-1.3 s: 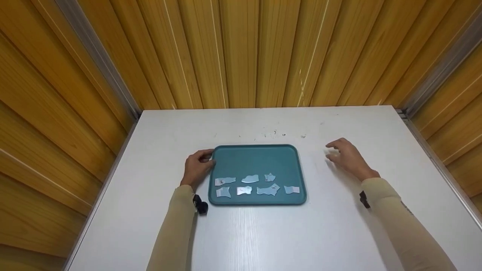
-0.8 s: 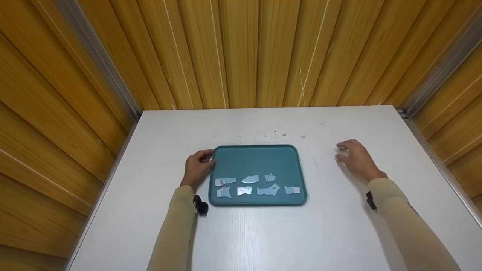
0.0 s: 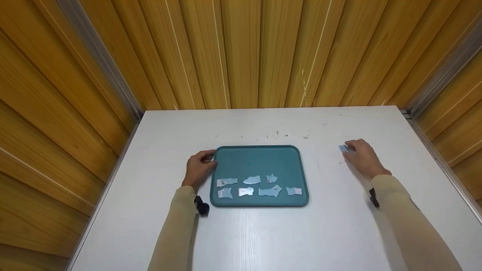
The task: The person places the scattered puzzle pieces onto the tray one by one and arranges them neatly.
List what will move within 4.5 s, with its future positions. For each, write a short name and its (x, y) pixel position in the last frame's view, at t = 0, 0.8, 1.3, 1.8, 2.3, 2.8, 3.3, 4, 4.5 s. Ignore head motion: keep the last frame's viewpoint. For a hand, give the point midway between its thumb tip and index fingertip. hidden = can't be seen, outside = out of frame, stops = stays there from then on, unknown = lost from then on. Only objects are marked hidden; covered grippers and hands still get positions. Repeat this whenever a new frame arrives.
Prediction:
small light blue puzzle piece: (345, 148) (343, 150) (342, 152) (342, 153) (339, 154) (323, 155) (307, 161) (291, 172) (288, 178)
right hand: (350, 151) (349, 154) (348, 157) (346, 157) (343, 158) (327, 159) (311, 164) (295, 176) (292, 181)

